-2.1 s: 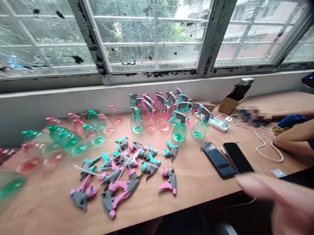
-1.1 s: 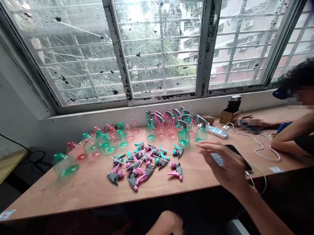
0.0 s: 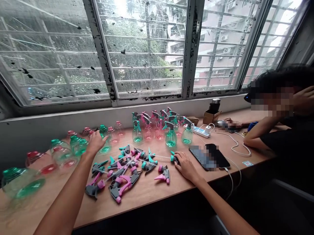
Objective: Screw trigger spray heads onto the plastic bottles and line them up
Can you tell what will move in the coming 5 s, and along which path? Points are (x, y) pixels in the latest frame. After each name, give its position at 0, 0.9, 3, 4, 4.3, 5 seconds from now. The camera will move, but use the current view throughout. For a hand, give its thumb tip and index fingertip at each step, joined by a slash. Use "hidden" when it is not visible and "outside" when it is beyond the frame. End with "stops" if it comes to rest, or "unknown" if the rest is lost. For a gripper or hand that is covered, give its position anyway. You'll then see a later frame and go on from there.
green plastic bottle: (103, 142) (121, 151) hidden (156, 173) stops
teal and grey trigger spray head: (175, 159) (180, 160) (185, 202) (179, 174) stops
left hand: (108, 134)/(104, 130) (130, 154)/(118, 137) unknown
right hand: (176, 162)/(172, 158) (178, 160)/(177, 162) (182, 221)/(176, 204) (175, 171)/(175, 168) stops

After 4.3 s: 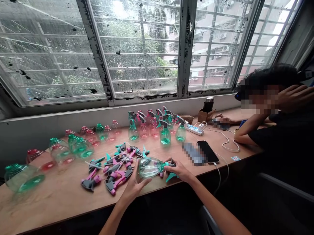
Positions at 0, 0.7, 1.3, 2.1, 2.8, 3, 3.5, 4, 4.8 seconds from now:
green plastic bottle: (150, 168) (151, 168) (151, 167) (152, 167) (153, 167) (154, 165) (150, 167) (148, 164) (143, 169)
teal and grey trigger spray head: (169, 168) (170, 169) (171, 168) (171, 168) (172, 168) (173, 168) (172, 175) stops
left hand: (150, 175)/(139, 157) (150, 176)/(140, 158) (150, 175)/(142, 157) (151, 176)/(142, 157) (151, 175)/(143, 158) (150, 176)/(143, 158) (140, 173)/(141, 158) (139, 175)/(136, 160) (135, 181)/(132, 169)
right hand: (164, 167)/(165, 164) (164, 167)/(166, 164) (165, 167)/(166, 164) (166, 167)/(167, 165) (167, 165)/(168, 164) (167, 165)/(168, 163) (166, 166)/(166, 173) (165, 167)/(165, 171) (162, 177)/(164, 170)

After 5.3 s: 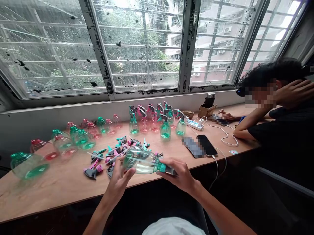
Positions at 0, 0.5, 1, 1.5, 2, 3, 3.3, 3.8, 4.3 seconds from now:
green plastic bottle: (140, 161) (145, 166) (163, 139) (159, 129) (160, 131) (156, 131) stops
green plastic bottle: (85, 140) (85, 140) (85, 140) (85, 140) (85, 140) (90, 139) (104, 130) (120, 152) (128, 155)
teal and grey trigger spray head: (167, 170) (170, 167) (179, 140) (159, 119) (159, 120) (157, 119) stops
teal and grey trigger spray head: hidden hidden hidden hidden (146, 153) (142, 155) (141, 144) (181, 136) (191, 137)
left hand: (135, 166)/(131, 158) (141, 172)/(144, 155) (164, 147)/(162, 134) (160, 130)/(157, 126) (159, 131)/(157, 126) (96, 132)/(89, 129) (113, 132)/(101, 118) (129, 161)/(123, 140) (137, 166)/(133, 141)
right hand: (158, 174)/(160, 163) (157, 173)/(161, 166) (179, 136)/(174, 140) (180, 154)/(177, 153) (179, 157)/(177, 155) (148, 158)/(145, 154) (143, 150)/(139, 148) (183, 129)/(178, 130) (195, 127)/(192, 131)

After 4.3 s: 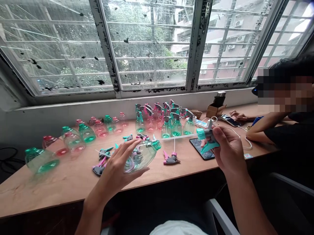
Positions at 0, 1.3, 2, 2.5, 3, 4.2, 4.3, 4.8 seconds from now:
green plastic bottle: (141, 157) (151, 167) (159, 146) (147, 148) (137, 161) (148, 130) (149, 130) (153, 130)
teal and grey trigger spray head: (208, 138) (193, 156) (197, 150) (186, 154) (171, 158) (152, 117) stops
teal and grey trigger spray head: (150, 142) (150, 142) (150, 142) (150, 142) (150, 142) (150, 145) (150, 146) (149, 150)
left hand: (147, 166)/(143, 140) (155, 181)/(141, 142) (140, 157)/(138, 135) (140, 157)/(134, 132) (128, 147)/(136, 141) (151, 126)/(148, 122) (152, 126)/(149, 122) (155, 128)/(152, 125)
right hand: (213, 128)/(207, 131) (178, 167)/(175, 153) (175, 156)/(175, 147) (168, 161)/(169, 152) (162, 163)/(165, 157) (140, 160)/(143, 152) (140, 162)/(142, 154) (137, 172)/(139, 161)

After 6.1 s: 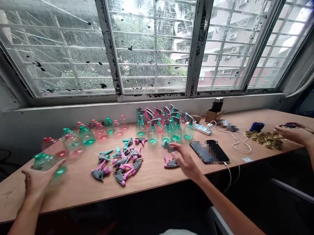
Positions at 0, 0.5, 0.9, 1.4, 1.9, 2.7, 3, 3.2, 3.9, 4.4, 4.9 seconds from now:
green plastic bottle: (73, 158) (115, 153) (138, 153) (153, 158) (155, 156) (153, 144) (152, 145) (154, 143) (151, 143) (153, 153) (158, 139)
teal and grey trigger spray head: (169, 148) (228, 130) (244, 139) (199, 150) (193, 157) (183, 154) (181, 154) (186, 153) (180, 163) (171, 153) (174, 138)
right hand: (171, 152)/(167, 146) (227, 129)/(225, 127) (248, 133)/(248, 130) (199, 149)/(196, 142) (183, 163)/(179, 153) (173, 159)/(172, 147) (171, 162)/(170, 148) (176, 153)/(175, 151) (171, 151)/(168, 160) (160, 158)/(164, 156) (167, 144)/(168, 141)

